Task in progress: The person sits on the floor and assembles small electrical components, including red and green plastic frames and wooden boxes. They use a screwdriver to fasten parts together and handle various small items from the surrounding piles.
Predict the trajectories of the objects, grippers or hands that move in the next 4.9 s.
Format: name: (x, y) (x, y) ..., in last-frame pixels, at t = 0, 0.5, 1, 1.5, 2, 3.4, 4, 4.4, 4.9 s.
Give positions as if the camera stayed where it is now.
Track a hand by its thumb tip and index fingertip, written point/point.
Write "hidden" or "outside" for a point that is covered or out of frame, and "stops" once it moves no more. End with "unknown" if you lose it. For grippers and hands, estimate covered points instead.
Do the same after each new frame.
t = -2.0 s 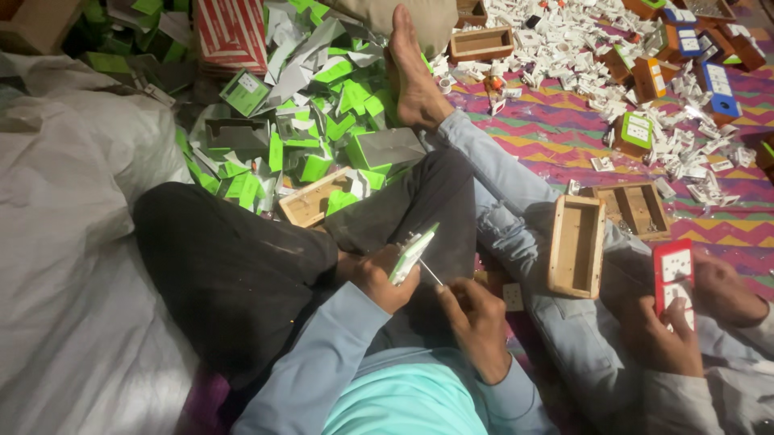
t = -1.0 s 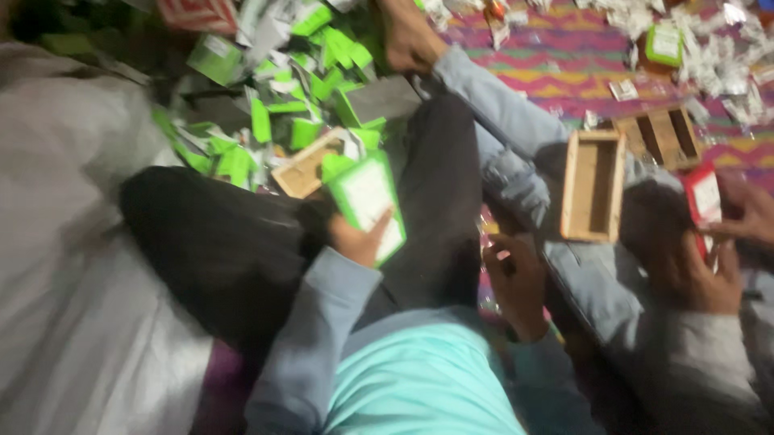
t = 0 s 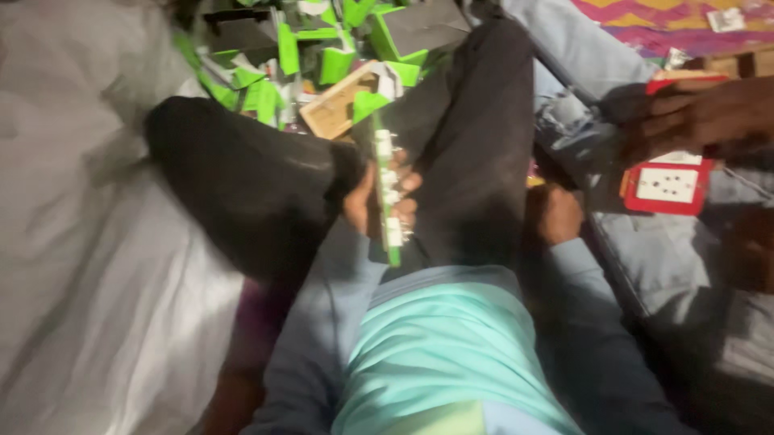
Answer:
green faceplate with three white modules: (387, 193) (404, 175) (400, 173) (411, 176) (416, 186) (411, 190) (408, 186) (434, 170) (438, 172)
wooden box with orange sides: (342, 101) (342, 101) (342, 101) (342, 101) (342, 101) (342, 101) (342, 101) (342, 101) (349, 86)
left hand: (367, 164)/(398, 155) (390, 154)/(431, 144) (384, 149)/(422, 134) (398, 153)/(430, 143) (400, 155)/(425, 147) (402, 167)/(421, 166) (399, 163)/(414, 166) (428, 150)/(414, 118) (354, 101)/(318, 65)
right hand: (527, 185)/(533, 187) (495, 178)/(503, 175) (412, 166)/(410, 165) (419, 167)/(415, 160) (419, 170)/(419, 169) (422, 167)/(425, 180) (413, 167)/(423, 177) (471, 158)/(448, 153) (455, 165)/(441, 150)

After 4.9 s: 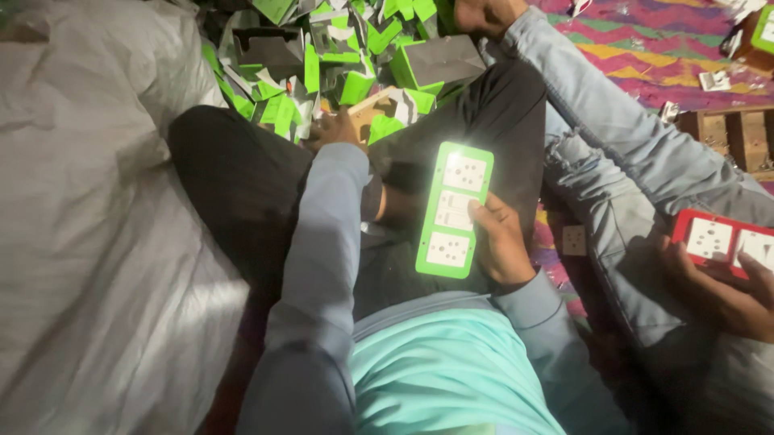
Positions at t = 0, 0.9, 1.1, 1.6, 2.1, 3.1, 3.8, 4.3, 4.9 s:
green faceplate with three white modules: (455, 210) (473, 194) (489, 187) (524, 219) (510, 219) (475, 237) (479, 235) (563, 184) (625, 127)
wooden box with orange sides: (366, 116) (359, 56) (428, 139) (492, 224) (514, 211) (495, 225) (492, 238) (583, 193) (633, 135)
left hand: (372, 132)/(341, 95) (333, 79)/(334, 45) (388, 151)/(382, 126) (448, 220)/(455, 204) (479, 272)/(460, 208) (445, 272)/(433, 210) (453, 280)/(446, 212) (445, 248)/(427, 192) unknown
right hand: (472, 205)/(459, 189) (490, 195)/(487, 172) (511, 191)/(510, 166) (522, 242)/(564, 213) (531, 251)/(565, 215) (514, 232)/(539, 196) (537, 215)/(529, 193) (618, 170)/(590, 159) (692, 61)/(665, 51)

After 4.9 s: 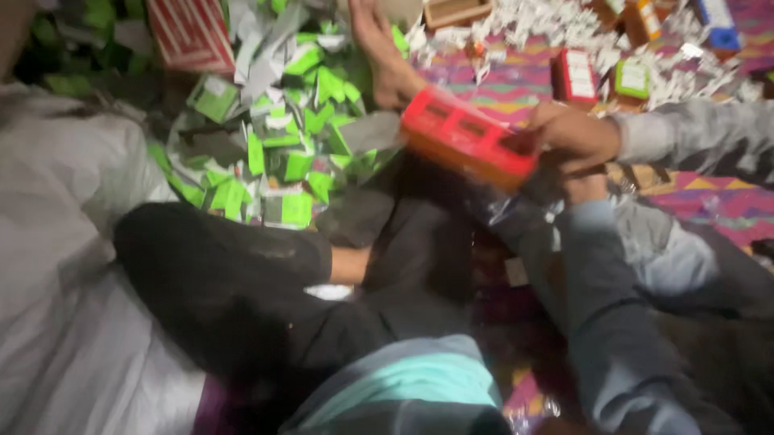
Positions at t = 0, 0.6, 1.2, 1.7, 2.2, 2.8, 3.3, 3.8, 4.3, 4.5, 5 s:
green faceplate with three white modules: (534, 171) (565, 126) hidden hidden hidden hidden hidden hidden hidden hidden hidden
wooden box with orange sides: (531, 181) (557, 137) hidden hidden hidden hidden hidden hidden hidden hidden hidden
red faceplate with three cutouts: (469, 133) (418, 210) (418, 212) (425, 224) (435, 240) (390, 314) (400, 330) (406, 326) (410, 316) (414, 313) (413, 308)
wooden box with orange sides: (464, 155) (418, 221) (422, 216) (372, 200) (423, 221) (390, 287) (407, 303) (387, 305) (371, 305) stops
white socket module: (516, 271) (516, 271) (516, 271) (516, 271) (516, 271) (516, 271) (516, 271) (449, 323) (367, 336) (369, 328) (368, 319)
right hand: (565, 116)/(544, 111) (584, 122)/(567, 118) (562, 172)/(539, 172) (449, 254)/(443, 242) (536, 261)/(500, 226) (489, 292)/(487, 285) (511, 278)/(519, 272) (469, 322)/(464, 308) (374, 325)/(360, 310) (377, 324)/(363, 303) (392, 346)/(400, 315)

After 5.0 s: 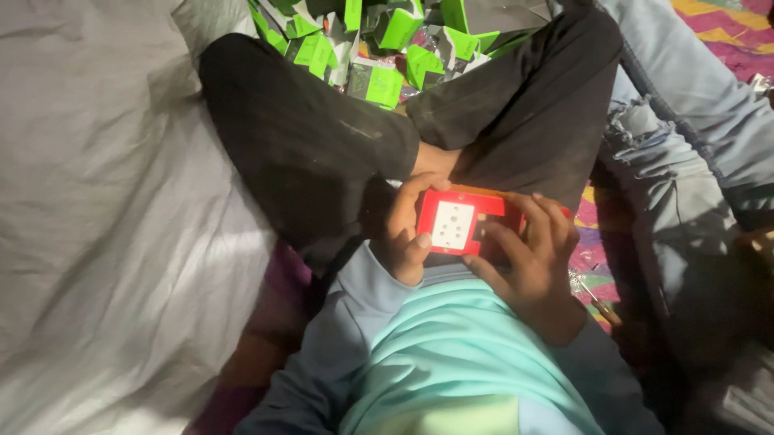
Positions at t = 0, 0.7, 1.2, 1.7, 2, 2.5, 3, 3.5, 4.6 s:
red faceplate with three cutouts: (493, 227) (492, 216) (488, 215) (500, 214) (497, 228) (473, 212) (456, 207) (499, 260) (513, 245)
white socket module: (452, 226) (452, 211) (451, 210) (464, 203) (457, 224) (422, 218) (413, 218) (461, 250) (469, 239)
left hand: (429, 239)/(440, 180) (443, 218)/(436, 167) (447, 216)/(438, 168) (443, 217)/(437, 165) (449, 217)/(453, 180) (414, 196)/(417, 166) (412, 211)/(418, 185) (469, 250)/(473, 230) (477, 233)/(483, 226)
right hand: (469, 259)/(488, 231) (464, 256)/(481, 232) (459, 256)/(481, 228) (473, 256)/(495, 234) (482, 270)/(496, 249) (513, 262)/(524, 245) (547, 241)/(572, 226) (761, 215)/(773, 197) (598, 269)/(605, 254)

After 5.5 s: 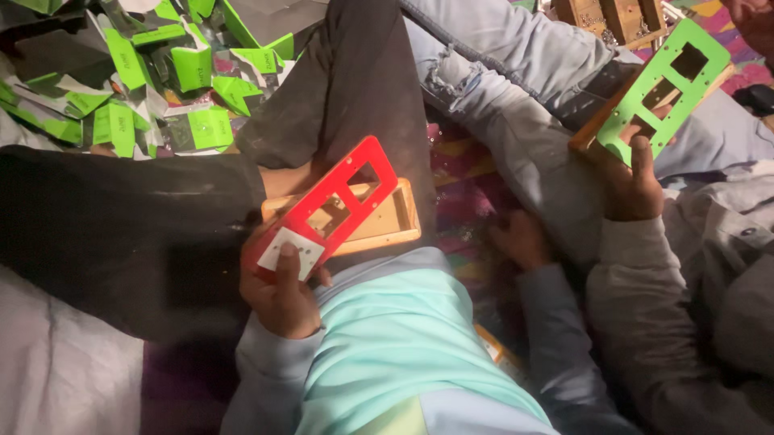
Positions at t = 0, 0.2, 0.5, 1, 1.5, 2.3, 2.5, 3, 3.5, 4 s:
red faceplate with three cutouts: (322, 214) (324, 214) (324, 212) (328, 211) (324, 211) (318, 212) (316, 212) (316, 211) (315, 212) (305, 214)
white socket module: (290, 254) (291, 254) (294, 252) (297, 250) (294, 247) (286, 253) (284, 252) (285, 251) (282, 253) (273, 256)
left hand: (285, 244)/(281, 216) (288, 246)/(277, 219) (291, 243)/(287, 215) (296, 244)/(290, 218) (294, 241)/(286, 216) (284, 244)/(289, 222) (283, 241)/(284, 219) (282, 240)/(278, 217) (278, 244)/(274, 221) (266, 246)/(264, 222)
right hand: (488, 227)/(494, 219) (487, 252)/(479, 241) (452, 168)/(450, 149) (465, 112)/(459, 100) (446, 132)/(467, 116) (428, 134)/(435, 109) (437, 156)/(437, 135) (451, 179)/(444, 165) (442, 182)/(441, 155) (431, 203)/(433, 181)

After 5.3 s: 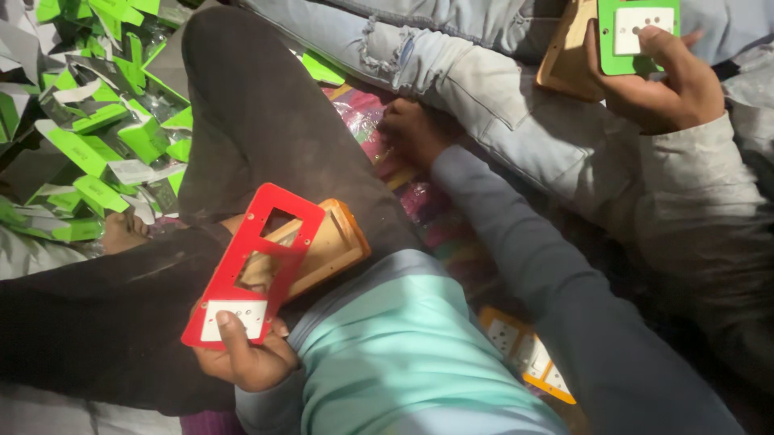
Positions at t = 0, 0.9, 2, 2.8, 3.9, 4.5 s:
red faceplate with three cutouts: (255, 267) (250, 272) (261, 257) (268, 249) stops
white socket module: (235, 320) (227, 326) (239, 308) (250, 300) stops
left hand: (220, 316)/(217, 293) (217, 317)/(215, 297) (226, 306)/(227, 278) (238, 296)/(231, 273) stops
right hand: (382, 137)/(382, 132) (348, 131)/(341, 113) (387, 164)/(375, 136) (408, 172)/(393, 138) (419, 180)/(403, 164) (391, 157)/(375, 140)

